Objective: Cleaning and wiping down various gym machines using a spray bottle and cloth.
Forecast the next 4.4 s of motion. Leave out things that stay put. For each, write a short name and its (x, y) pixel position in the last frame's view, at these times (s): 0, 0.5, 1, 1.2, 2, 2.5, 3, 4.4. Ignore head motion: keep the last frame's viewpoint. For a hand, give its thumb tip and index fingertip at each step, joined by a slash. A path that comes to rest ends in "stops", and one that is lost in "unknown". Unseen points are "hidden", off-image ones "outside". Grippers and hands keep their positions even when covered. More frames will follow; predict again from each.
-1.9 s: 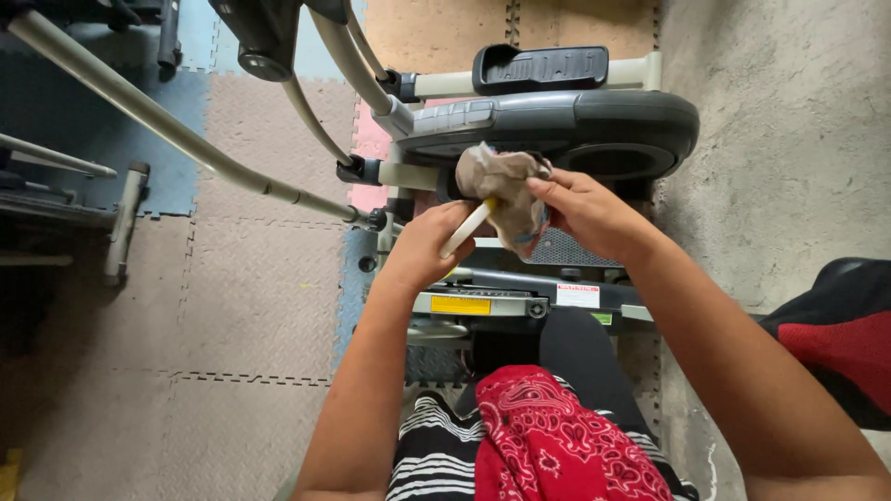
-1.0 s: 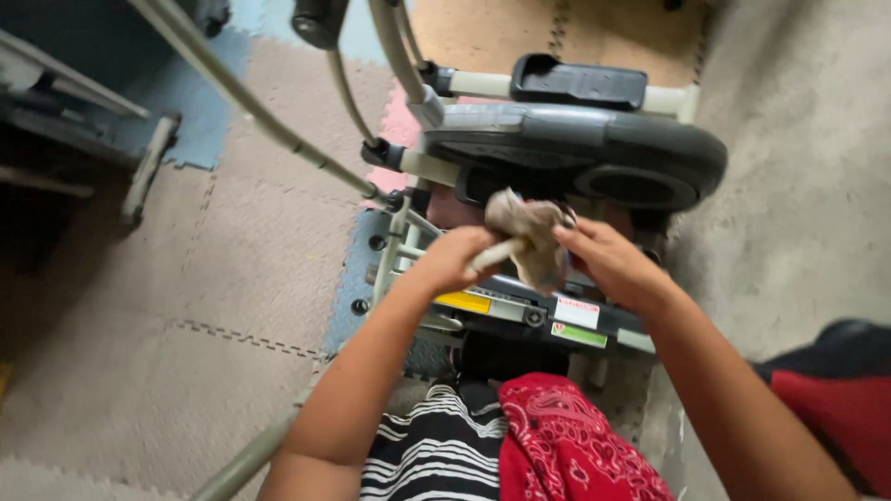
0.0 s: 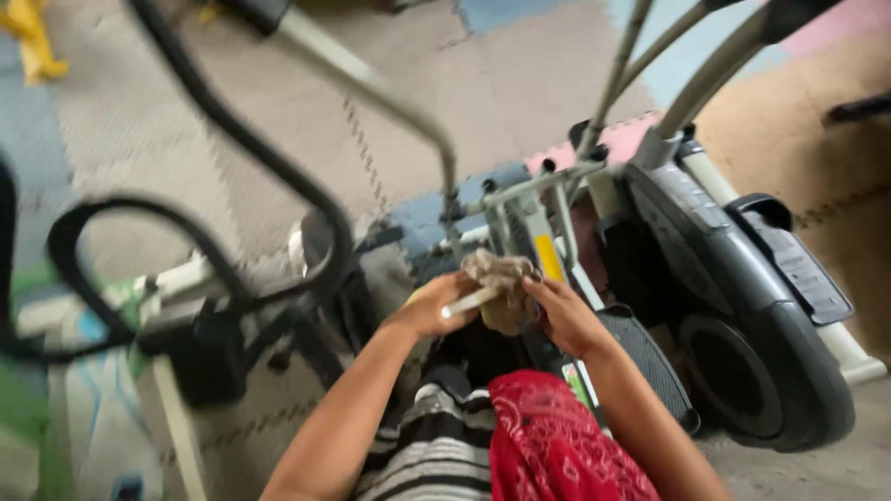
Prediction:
yellow spray bottle with white nozzle: (461, 305) (399, 317) (394, 286) (415, 286) (570, 307) (552, 193) (541, 175) (536, 163)
pink striped cloth: (501, 287) (439, 277) (423, 249) (440, 257) (612, 300) (564, 298) (548, 239) (550, 234)
left hand: (476, 311)/(500, 293) (410, 314)/(423, 288) (403, 293)/(396, 267) (424, 294)/(412, 266) (566, 322)/(577, 300) (555, 206)/(553, 185) (546, 184)/(547, 163) (542, 186)/(546, 145)
right hand: (529, 282)/(513, 282) (446, 271)/(431, 266) (402, 251)/(400, 244) (431, 265)/(429, 250) (630, 324)/(628, 307) (578, 301)/(573, 292) (532, 267)/(542, 236) (543, 263)/(550, 227)

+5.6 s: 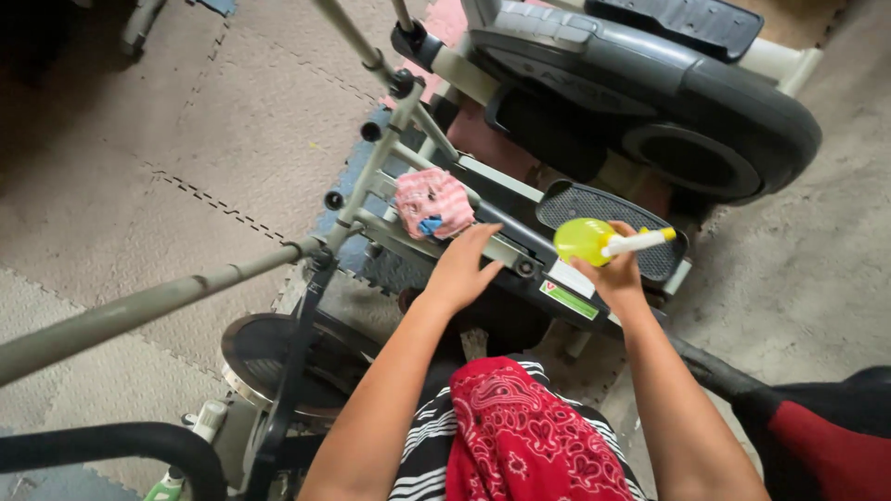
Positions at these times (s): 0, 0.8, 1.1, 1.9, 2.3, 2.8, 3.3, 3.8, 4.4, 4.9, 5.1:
yellow spray bottle with white nozzle: (593, 242) (582, 217) (551, 205) (554, 211) (554, 211) (554, 211) hidden hidden hidden hidden hidden
black exercise bike with red seat: (290, 383) (290, 383) (290, 383) (290, 383) (290, 383) (290, 383) (296, 415) (292, 435) (286, 456) outside outside
left hand: (501, 266)/(497, 227) (507, 296)/(508, 276) (494, 298)/(496, 281) (465, 330)/(446, 300) (351, 451)/(336, 435) outside outside outside outside outside outside
right hand: (570, 264)/(605, 226) (569, 231)/(596, 204) (547, 225)/(562, 193) (524, 255)/(532, 222) (351, 417)/(316, 423) outside outside outside outside outside outside

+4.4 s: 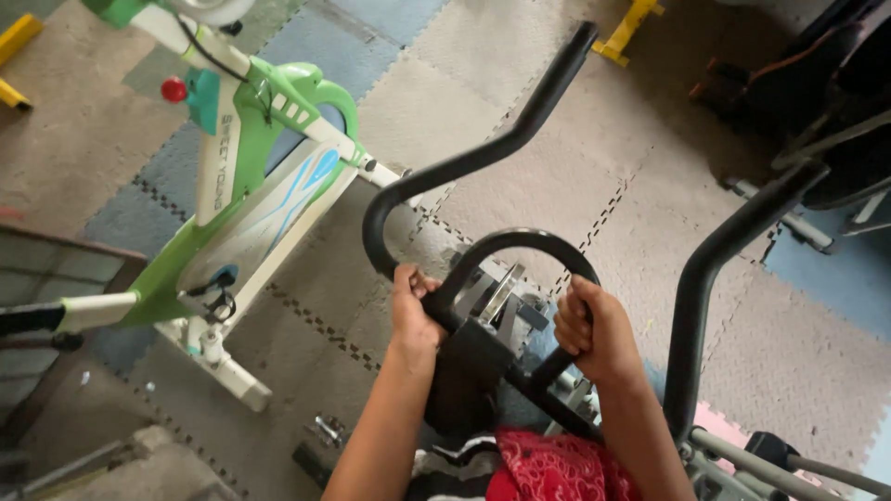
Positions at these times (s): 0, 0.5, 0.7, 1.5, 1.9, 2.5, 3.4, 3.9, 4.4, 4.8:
black exercise bike with red seat: (471, 369) (444, 368) (418, 339) (431, 328) (428, 341) (350, 455) (358, 431) (343, 440) (330, 453) (332, 416)
left hand: (413, 265)/(412, 287) (374, 260)/(374, 276) (347, 238)/(346, 257) (365, 234)/(375, 251) (360, 236)/(374, 257) (286, 428)/(280, 415) outside outside outside outside
right hand: (582, 277)/(586, 312) (537, 259)/(549, 293) (489, 227)/(501, 259) (526, 226)/(528, 264) (517, 240)/(527, 264) (448, 395)/(460, 374) outside outside outside outside

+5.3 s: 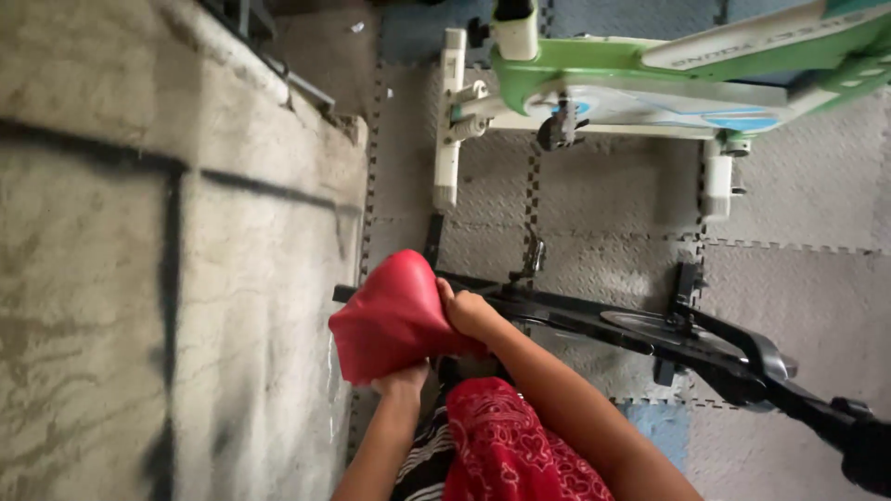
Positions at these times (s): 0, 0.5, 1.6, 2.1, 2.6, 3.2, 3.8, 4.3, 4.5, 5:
black exercise bike with red seat: (585, 317) (586, 320) (622, 357) (659, 355) (659, 355) (757, 411) (766, 404) (788, 425) (795, 424) (818, 403)
left hand: (433, 330)/(392, 299) (376, 320)/(373, 300) (320, 305)/(320, 294) (718, 482)/(720, 473) outside outside outside outside outside outside
right hand: (444, 284)/(450, 295) (445, 275)/(457, 300) (522, 351)/(520, 344) outside/(728, 480) outside outside outside outside outside outside

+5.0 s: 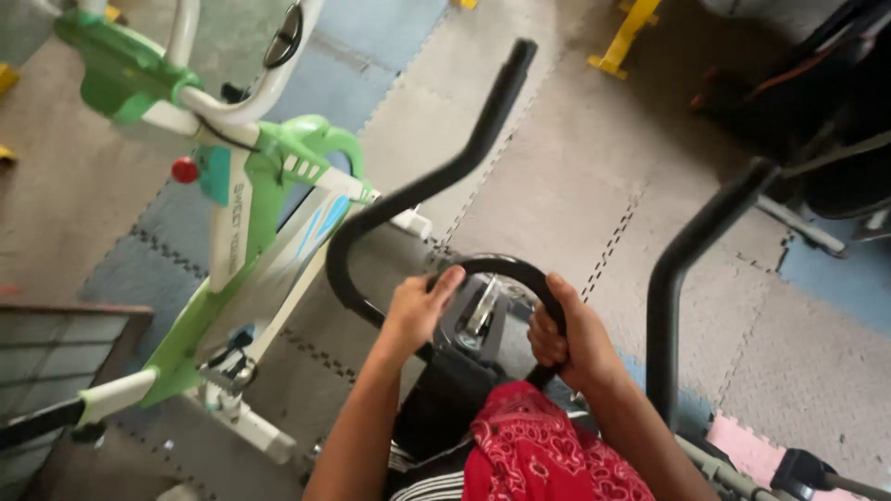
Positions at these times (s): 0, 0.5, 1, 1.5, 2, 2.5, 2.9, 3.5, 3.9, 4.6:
black exercise bike with red seat: (457, 383) (429, 364) (426, 363) (574, 499) stops
left hand: (456, 275)/(441, 310) (409, 252)/(396, 288) (407, 249)/(405, 285) (416, 290)/(381, 260) (778, 468)/(797, 439) outside outside (795, 417)/(792, 399) (865, 422)/(846, 407) outside
right hand: (557, 278)/(559, 331) (498, 241)/(501, 294) (519, 246)/(507, 297) (533, 379)/(522, 351) (759, 495)/(731, 467) outside outside outside outside outside

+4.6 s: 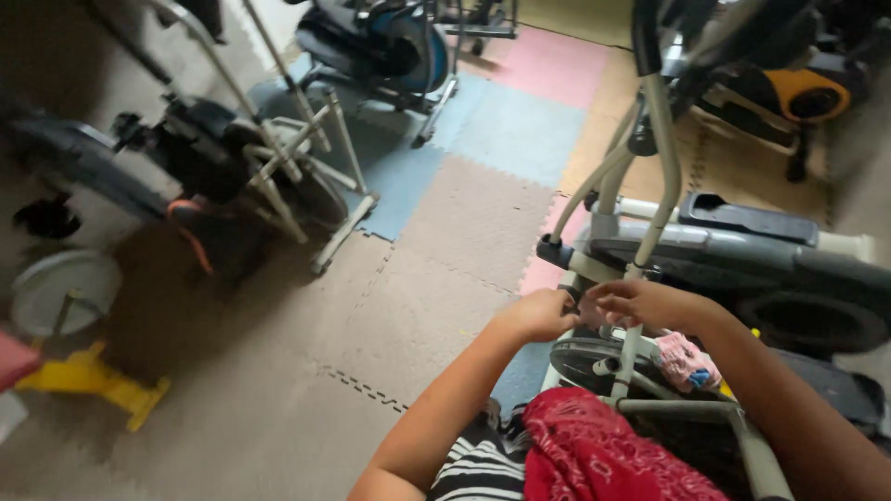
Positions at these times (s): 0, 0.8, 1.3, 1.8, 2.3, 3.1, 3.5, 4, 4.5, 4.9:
left hand: (576, 323)/(569, 312) (623, 319)/(616, 291) (629, 320)/(649, 282) (604, 343)/(643, 327) (614, 335)/(650, 322) (640, 296)/(674, 299) (665, 292)/(692, 294) (677, 307)/(699, 310) (710, 290)/(734, 282) (703, 288)/(723, 282)
right hand: (601, 304)/(588, 299) (627, 314)/(619, 312) (744, 291)/(724, 284) (629, 464)/(631, 456) (577, 354)/(582, 350) (620, 324)/(628, 327) (681, 320)/(701, 325) (712, 342)/(717, 349) (747, 330)/(774, 341) (743, 332)/(746, 340)

